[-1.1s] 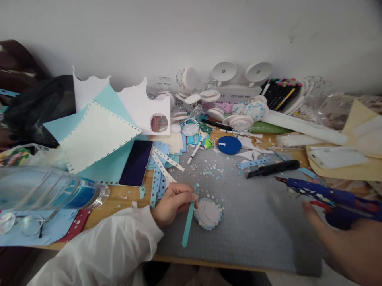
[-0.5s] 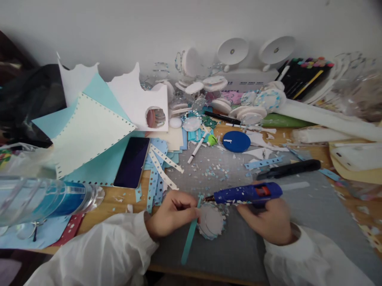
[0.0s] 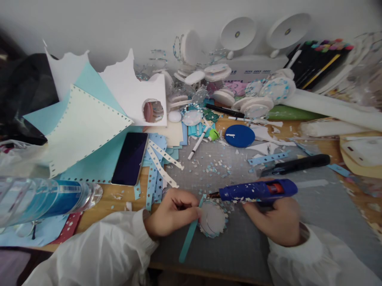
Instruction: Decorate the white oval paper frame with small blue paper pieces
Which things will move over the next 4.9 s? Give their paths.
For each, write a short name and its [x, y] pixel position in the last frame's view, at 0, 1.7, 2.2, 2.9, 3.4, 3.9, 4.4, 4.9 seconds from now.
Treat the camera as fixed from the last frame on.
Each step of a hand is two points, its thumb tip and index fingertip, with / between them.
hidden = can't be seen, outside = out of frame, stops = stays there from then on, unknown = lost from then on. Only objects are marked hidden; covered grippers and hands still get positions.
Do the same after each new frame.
blue hot glue gun: [260, 191] [335, 195] [342, 200] [358, 212] stops
teal tweezers: [192, 231] [188, 231] [188, 231] [194, 228] [270, 185] [242, 181] [236, 187] [236, 187]
left hand: [205, 210]/[188, 222] [204, 207]/[190, 222] [202, 205]/[192, 220] [197, 193]/[190, 213] [196, 191]/[196, 207] [204, 209]/[201, 216] stops
right hand: [245, 195]/[248, 193] [292, 190]/[307, 207] unknown

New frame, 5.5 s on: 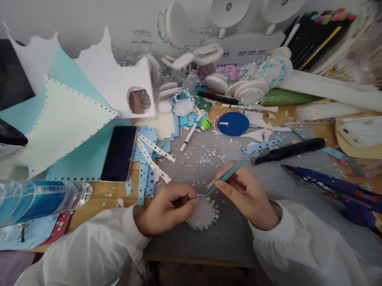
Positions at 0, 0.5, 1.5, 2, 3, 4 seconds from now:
teal tweezers: [225, 177] [224, 178] [226, 178] [241, 167] [248, 165] [247, 166]
left hand: [197, 202]/[192, 211] [198, 203]/[192, 212] [198, 203]/[192, 212] [198, 203]/[190, 212] [197, 197]/[204, 193] [193, 188]/[198, 188]
right hand: [216, 181]/[219, 181] [216, 181]/[220, 181] [215, 183]/[220, 184] [230, 168]/[233, 168] [229, 164]/[235, 166] [227, 165]/[235, 169]

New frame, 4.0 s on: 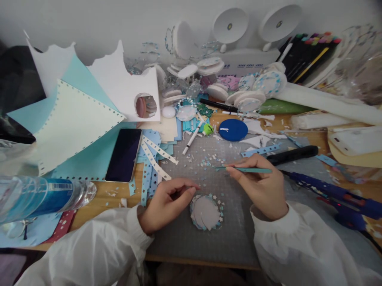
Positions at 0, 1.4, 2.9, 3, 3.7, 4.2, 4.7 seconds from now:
blue hot glue gun: [341, 197] [341, 197] [341, 197] [341, 197] [341, 197] [351, 192] [363, 187]
teal tweezers: [246, 169] [228, 180] [230, 219] [195, 228] [170, 218] [173, 217] [175, 217]
left hand: [195, 188]/[200, 190] [198, 191]/[198, 190] [194, 190]/[201, 197] [192, 193]/[194, 206] [185, 192]/[180, 205] [188, 193]/[184, 207] [190, 193]/[186, 208]
right hand: [228, 168]/[235, 171] [220, 181]/[230, 182] [214, 199]/[210, 207] [193, 224]/[190, 226] unknown

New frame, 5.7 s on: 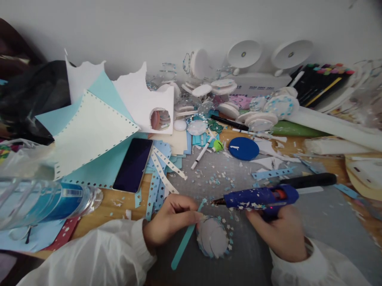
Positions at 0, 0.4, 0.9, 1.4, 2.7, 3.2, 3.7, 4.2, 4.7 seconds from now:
blue hot glue gun: [261, 198] [259, 197] [259, 197] [259, 198] hidden hidden [371, 244] stops
teal tweezers: [187, 237] [189, 238] [189, 238] [188, 240] [186, 240] [186, 243] [191, 246] [202, 250] [261, 190]
left hand: [203, 215]/[198, 231] [205, 218]/[198, 232] [205, 218]/[197, 233] [206, 219]/[197, 234] [203, 217]/[198, 232] [203, 218]/[198, 233] [201, 212]/[203, 229] [202, 207]/[183, 226] [210, 222]/[205, 225]
right hand: [246, 205]/[258, 225] [247, 205]/[252, 215] [249, 204]/[254, 217] [247, 206]/[255, 223] unknown

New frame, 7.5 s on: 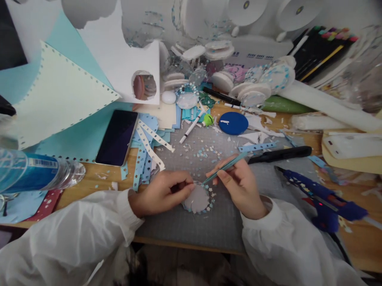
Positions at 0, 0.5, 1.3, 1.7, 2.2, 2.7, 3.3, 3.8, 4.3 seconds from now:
teal tweezers: [224, 168] [223, 167] [222, 167] [227, 163] [248, 158] [235, 160] [221, 172] [219, 173] [246, 156]
white oval paper frame with blue dots: [198, 197] [198, 197] [197, 197] [200, 196] [197, 206] stops
left hand: [193, 187]/[190, 194] [193, 187]/[190, 193] [192, 188]/[189, 195] [192, 188]/[189, 195] [194, 196]/[189, 202] [196, 194]/[198, 192] [192, 190]/[191, 180] [192, 187]/[186, 187] [185, 181]/[177, 186]
right hand: [218, 169]/[220, 171] [219, 168]/[219, 168] [216, 170]/[218, 169] [224, 162]/[224, 163] [230, 160]/[236, 156] [226, 166]/[232, 161] [218, 174]/[225, 171] [214, 178]/[220, 172] [239, 161]/[246, 156]

